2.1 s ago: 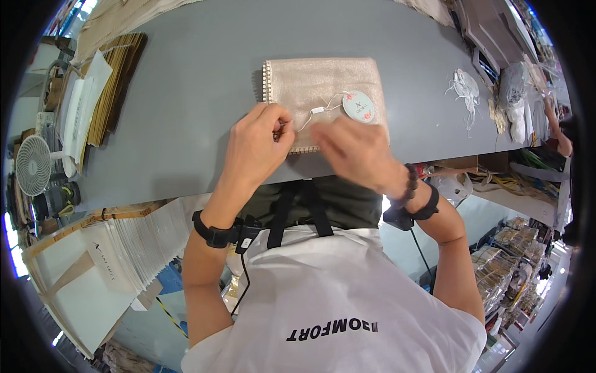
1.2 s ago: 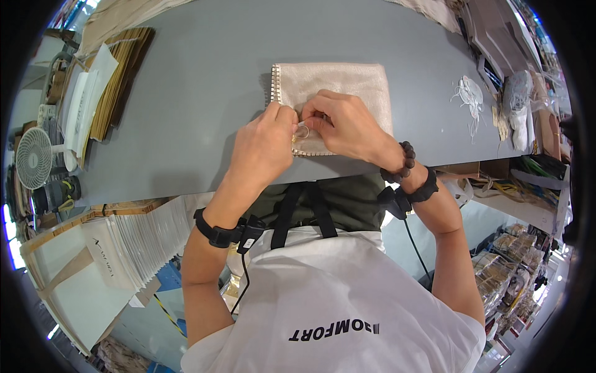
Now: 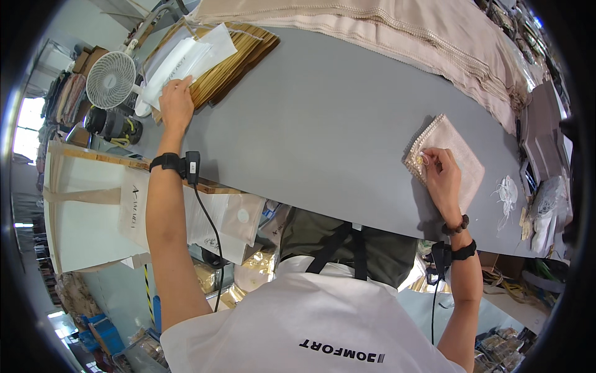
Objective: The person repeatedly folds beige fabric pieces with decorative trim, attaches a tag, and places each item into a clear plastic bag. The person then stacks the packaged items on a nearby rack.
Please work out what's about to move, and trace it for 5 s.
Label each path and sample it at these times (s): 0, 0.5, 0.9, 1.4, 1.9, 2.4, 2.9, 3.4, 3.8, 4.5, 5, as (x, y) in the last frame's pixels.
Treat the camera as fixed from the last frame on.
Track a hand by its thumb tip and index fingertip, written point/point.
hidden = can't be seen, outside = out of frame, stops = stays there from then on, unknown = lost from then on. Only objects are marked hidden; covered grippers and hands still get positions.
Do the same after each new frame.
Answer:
beige trimmed scarf: (447, 166) (450, 167) (450, 167) (450, 167) (454, 168) (433, 182) (416, 169) (351, 191) (358, 148) (330, 150) (332, 158)
frosted plastic zip bag: (197, 58) (231, 79) (255, 84) (322, 102) (319, 106) (358, 139) (354, 142) (326, 160) (342, 137) (331, 148) (332, 158)
left hand: (186, 88)/(188, 81) (273, 126)/(279, 121) (255, 121)/(257, 116) (291, 143)/(294, 133) (284, 152)/(287, 143) (373, 185)/(401, 165) (382, 172)/(381, 158) (376, 146)/(371, 141) (336, 186)/(322, 200) (320, 204)/(319, 217) (328, 175)/(315, 174)
right hand: (428, 157)/(428, 153) (395, 157)/(393, 148) (342, 163)/(334, 149) (313, 148)/(311, 142) (429, 170)/(416, 155) (402, 185)/(412, 148) (381, 165)/(388, 138) (323, 204)/(312, 183) (328, 143)/(343, 103) (316, 184)/(322, 142) (343, 173)/(342, 140)

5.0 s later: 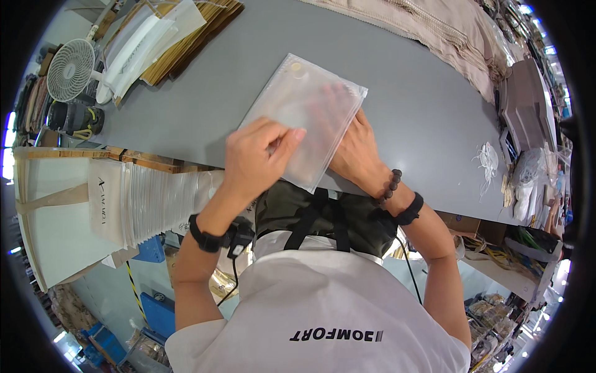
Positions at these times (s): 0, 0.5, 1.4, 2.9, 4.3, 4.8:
beige trimmed scarf: (303, 121) (298, 127) (292, 126) (217, 236) hidden hidden
frosted plastic zip bag: (303, 121) (297, 128) (290, 125) (219, 237) hidden hidden
left hand: (300, 140)/(286, 140) (300, 130)/(288, 100) (336, 75)/(331, 73) (208, 246)/(206, 241) (324, 26)/(332, 22) outside
right hand: (316, 139)/(313, 103) (345, 129)/(341, 108) (343, 88)/(343, 104) (318, 225)/(315, 221) (428, 14)/(429, 15) (440, 1)/(439, 3)

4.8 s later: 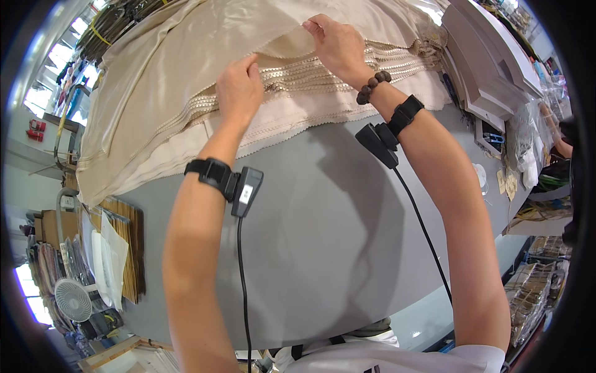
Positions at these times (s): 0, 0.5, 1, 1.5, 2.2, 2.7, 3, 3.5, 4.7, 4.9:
beige trimmed scarf: (270, 33) (303, 22) (274, 49) (253, 81) (232, 128) (246, 169) (256, 164) (257, 175) outside (214, 135)
left hand: (256, 67)/(254, 60) (217, 42)/(226, 46) (132, 109)/(135, 104) (150, 121)/(152, 117) (99, 204)/(100, 201) (179, 203)/(174, 184) (236, 238)/(248, 221) (248, 244)/(237, 231) unknown
right hand: (307, 27)/(310, 28) (306, 47)/(307, 35) (422, 81)/(414, 62) (528, 162)/(528, 143) (535, 143)/(534, 134) (298, 222)/(229, 203) (276, 225)/(227, 206) (289, 235)/(258, 237) unknown

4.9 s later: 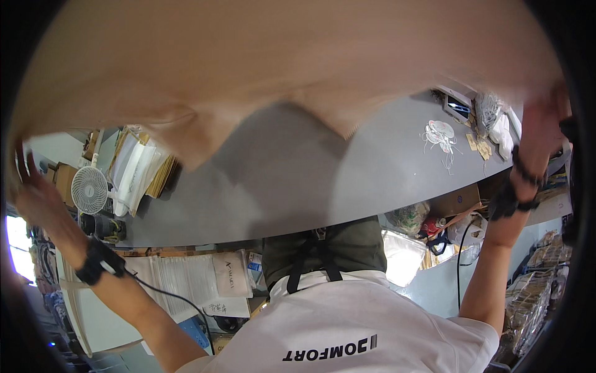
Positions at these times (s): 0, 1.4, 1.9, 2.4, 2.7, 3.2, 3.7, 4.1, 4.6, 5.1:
beige trimmed scarf: (284, 56) (303, 128) (291, 173) (295, 172) (297, 174) (303, 176) (301, 187) (295, 178) (304, 190) (296, 185)
right hand: (541, 78)/(539, 62) (435, 104)/(433, 100) (382, 178)/(381, 176) (282, 199)/(267, 210) (401, 150)/(385, 151) (409, 145)/(408, 140) (414, 144)/(405, 138) (376, 102)/(381, 95) (401, 184)/(399, 177) (287, 223)/(281, 206)

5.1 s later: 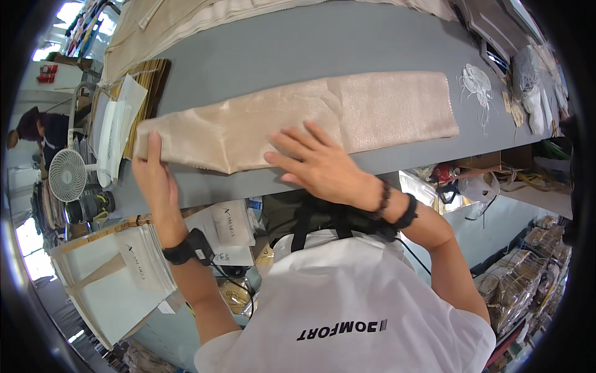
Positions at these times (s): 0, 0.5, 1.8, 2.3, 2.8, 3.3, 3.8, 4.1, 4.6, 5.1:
beige trimmed scarf: (300, 121) (343, 112) (309, 119) (299, 123) (322, 112) (326, 109) (331, 110) (329, 112) (324, 117) (329, 114)
round hang tag with string: hidden hidden hidden hidden hidden (480, 82) (397, 50) (369, 99) stops
left hand: (156, 131)/(158, 126) (340, 127)/(344, 110) (262, 125)/(247, 100) (251, 138)/(238, 105) (280, 130)/(268, 97) (286, 128)/(276, 93) (289, 128)/(275, 94) (288, 129)/(274, 96) (283, 130)/(278, 96) (288, 128)/(279, 96)
right hand: (290, 176)/(281, 154) (426, 119)/(432, 111) (304, 117)/(295, 99) (402, 92)/(399, 79) (477, 79)/(481, 74) (477, 74)/(481, 67) (402, 55)/(398, 39) (390, 79)/(392, 63) (462, 38)/(463, 36) (406, 46)/(405, 41)

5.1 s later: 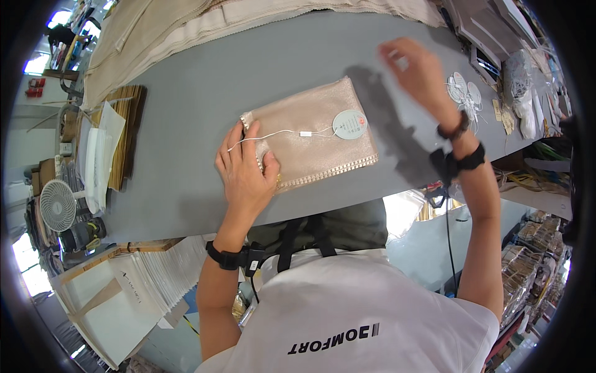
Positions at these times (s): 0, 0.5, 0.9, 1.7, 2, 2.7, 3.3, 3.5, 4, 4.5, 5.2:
beige trimmed scarf: (310, 133) (305, 136) (309, 132) (308, 133) (307, 133) (309, 134) (308, 134) (309, 134) (332, 118) (352, 104) (349, 104)
round hang tag with string: (349, 124) (360, 121) (369, 119) (364, 123) (364, 123) (363, 128) (349, 123) (345, 122) (335, 118) (358, 105) (354, 105)
frosted plastic zip bag: hidden hidden (103, 154) (103, 154) (103, 154) (103, 154) (103, 154) (103, 154) (104, 145) (123, 148) (201, 135)
left hand: (267, 156)/(255, 124) (268, 154)/(245, 121) (279, 175)/(275, 165) (274, 180)/(263, 164) (272, 179)/(267, 176) (278, 162)/(277, 159) (277, 165)/(272, 164) (276, 168)/(273, 162) (112, 185)/(105, 173) (142, 168)/(143, 161) (186, 178)/(185, 169)
right hand: (390, 60)/(389, 54) (327, 124)/(324, 118) (288, 157)/(288, 149) (285, 179)/(287, 171) (282, 178)/(285, 171) (323, 158)/(321, 147) (293, 160)/(292, 155) (289, 163)/(288, 160) (303, 144)/(299, 140) (310, 120)/(305, 109) (233, 163)/(230, 160)

